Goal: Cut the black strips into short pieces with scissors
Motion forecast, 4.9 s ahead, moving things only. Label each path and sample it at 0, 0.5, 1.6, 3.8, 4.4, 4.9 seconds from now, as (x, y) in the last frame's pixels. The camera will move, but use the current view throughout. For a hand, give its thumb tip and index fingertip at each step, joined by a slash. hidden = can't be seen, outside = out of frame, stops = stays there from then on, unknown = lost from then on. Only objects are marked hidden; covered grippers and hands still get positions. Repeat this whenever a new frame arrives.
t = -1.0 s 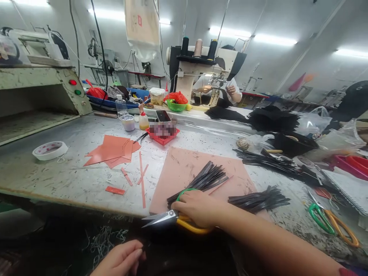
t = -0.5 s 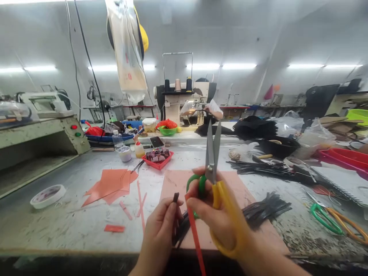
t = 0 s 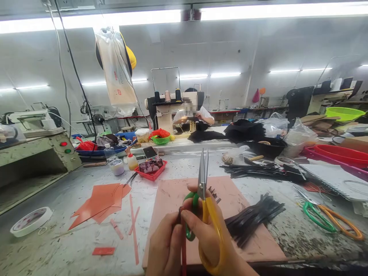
yellow and green handled scissors: (204, 202) (211, 197) (323, 131) (128, 138) (227, 126) (337, 140)
red template strip: (184, 249) (184, 215) (252, 178) (89, 253) (182, 186) (260, 188)
long black strip: (179, 217) (184, 218) (231, 208) outside (175, 219) (233, 227)
left hand: (184, 221)/(189, 214) (189, 215)/(195, 212) (232, 214)/(238, 221) outside/(67, 268) (183, 197)/(188, 192) (237, 224)/(234, 234)
right hand: (184, 212)/(189, 190) (191, 206)/(196, 185) (280, 142)/(296, 124) (103, 169)/(104, 136) (200, 145)/(205, 123) (297, 147)/(313, 137)

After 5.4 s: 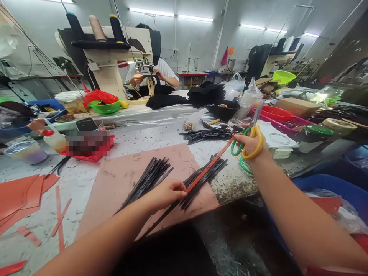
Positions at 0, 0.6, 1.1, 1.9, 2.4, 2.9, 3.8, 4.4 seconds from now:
yellow and green handled scissors: (252, 133) (214, 239) (211, 236) (211, 240) (183, 198) (165, 181) (52, 225) (66, 224)
red template strip: (209, 166) (201, 175) (203, 175) (196, 176) (196, 176) (172, 195) outside (43, 257)
long black strip: (168, 212) (168, 215) (169, 216) (178, 211) (170, 238) (110, 236) (31, 264) (26, 272)
left hand: (188, 195)/(185, 197) (192, 194)/(188, 197) (190, 195)/(189, 199) (184, 210)/(179, 223) (169, 239)/(166, 259) (108, 238)/(117, 248) outside/(75, 239) (44, 260)/(88, 235)
right hand: (233, 132)/(242, 126) (207, 250)/(207, 247) (203, 244)/(203, 242) (203, 248)/(200, 246) (187, 203)/(175, 192) (168, 182)/(155, 179) outside/(28, 213) outside/(49, 208)

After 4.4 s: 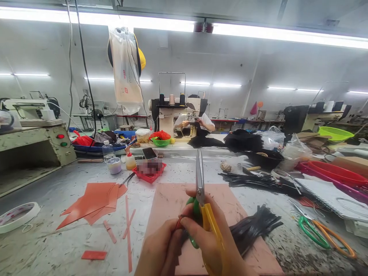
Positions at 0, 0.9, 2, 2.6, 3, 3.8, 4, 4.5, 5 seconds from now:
yellow and green handled scissors: (202, 205) (265, 157) outside outside outside outside (207, 230) (217, 219) (231, 214)
red template strip: (179, 224) (210, 204) (201, 217) (201, 218) (203, 220) (207, 223) outside (194, 267) (200, 245)
long black strip: (176, 228) (184, 244) (174, 261) (173, 265) (171, 262) outside (159, 241) (191, 241) (199, 254)
left hand: (184, 225)/(188, 226) (182, 245)/(188, 247) (184, 242)/(184, 246) (185, 244)/(185, 249) (174, 262)/outside outside (163, 244)/(165, 255) (195, 246)/(202, 253) (211, 247)/(211, 238)
right hand: (182, 218)/(187, 195) (237, 163)/(247, 148) outside outside outside outside/(179, 269) (188, 260)/(185, 229) (199, 238)/(200, 210) (210, 225)/(213, 202)

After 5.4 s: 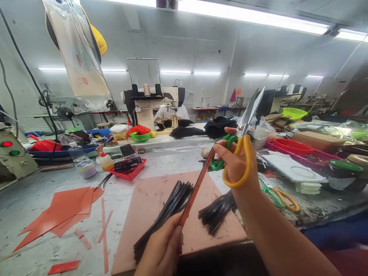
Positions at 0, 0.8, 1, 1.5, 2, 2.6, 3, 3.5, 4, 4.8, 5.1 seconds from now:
yellow and green handled scissors: (240, 138) (284, 152) (279, 156) (250, 255) (243, 259) (244, 261) (244, 265) (218, 240) (214, 190) (161, 213) (163, 215)
red template strip: (197, 188) (232, 188) (233, 189) (227, 195) (228, 197) (227, 203) (227, 203) (229, 198) (209, 200) (137, 262) (139, 266)
long black strip: (181, 224) (194, 228) (196, 230) (197, 230) (200, 231) (197, 237) (207, 227) (159, 254) (134, 238) (135, 239) (136, 245)
left hand: (185, 222)/(191, 219) (215, 212)/(211, 215) (215, 212)/(212, 216) (218, 212)/(214, 215) (222, 213)/(216, 215) (215, 221)/(211, 226) (208, 228)/(208, 241) (162, 253)/(162, 271) (137, 238)/(142, 249) (137, 246)/(150, 237) (139, 249)/(154, 244)
right hand: (216, 146)/(225, 132) (263, 153)/(271, 148) (260, 157)/(268, 152) (246, 261)/(242, 262) (236, 264)/(238, 270) (237, 264)/(232, 266) (237, 269)/(234, 267) (219, 232)/(208, 228) (207, 193)/(195, 184) (136, 238)/(148, 204) (138, 240)/(149, 208)

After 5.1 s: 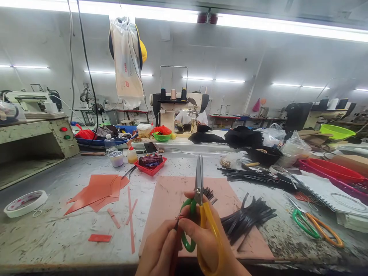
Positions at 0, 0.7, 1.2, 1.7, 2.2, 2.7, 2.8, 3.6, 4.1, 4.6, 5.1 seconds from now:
yellow and green handled scissors: (201, 205) (204, 205) (202, 202) (201, 202) (268, 145) (261, 145) (252, 152) (204, 260) (204, 261) (204, 261) (204, 270)
red template strip: (175, 245) (180, 219) (182, 215) (181, 215) (211, 195) (213, 187) (210, 188) (191, 203) (190, 203) (191, 204) (192, 220)
long black strip: (176, 225) (178, 223) (179, 221) (178, 221) (183, 236) (175, 236) (165, 239) (172, 244) (171, 244) (172, 245) (168, 249)
left hand: (180, 229)/(188, 230) (185, 225)/(189, 224) (185, 223)/(188, 231) (185, 222)/(189, 229) (183, 235)/(189, 242) (188, 224)/(184, 228) (186, 222)/(183, 225) (184, 225)/(182, 228) (183, 226)/(182, 229) (184, 227)/(183, 230) (171, 246)/(168, 263)
right hand: (181, 220)/(186, 198) (183, 218)/(188, 195) (184, 217)/(188, 194) (184, 214)/(188, 194) (240, 154)/(248, 140) (238, 152)/(246, 142) (233, 155)/(239, 147) (198, 270)/(193, 268) (198, 274)/(193, 268) (199, 274)/(195, 271) outside

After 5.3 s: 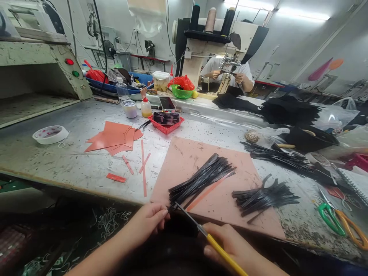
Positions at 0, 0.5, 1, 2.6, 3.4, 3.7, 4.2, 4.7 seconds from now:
yellow and green handled scissors: (208, 237) (182, 220) (234, 201) (265, 194) outside outside (275, 248) (274, 239)
red template strip: (207, 192) (207, 192) hidden (211, 192) (340, 188) (307, 185) (283, 183) (283, 185)
long black strip: (171, 208) (127, 211) (159, 186) (213, 203) (239, 209) (229, 202) stops
left hand: (173, 209)/(168, 220) (131, 208)/(131, 217) (163, 187)/(166, 189) (216, 205)/(221, 199) (271, 202)/(264, 205) (263, 198)/(258, 198) (266, 194)/(260, 195) (264, 194)/(260, 196)
right hand: (200, 250)/(199, 244) (183, 226)/(177, 209) (210, 213)/(205, 186) (234, 194)/(242, 170) outside outside (272, 255)/(259, 248) (269, 241)/(254, 235)

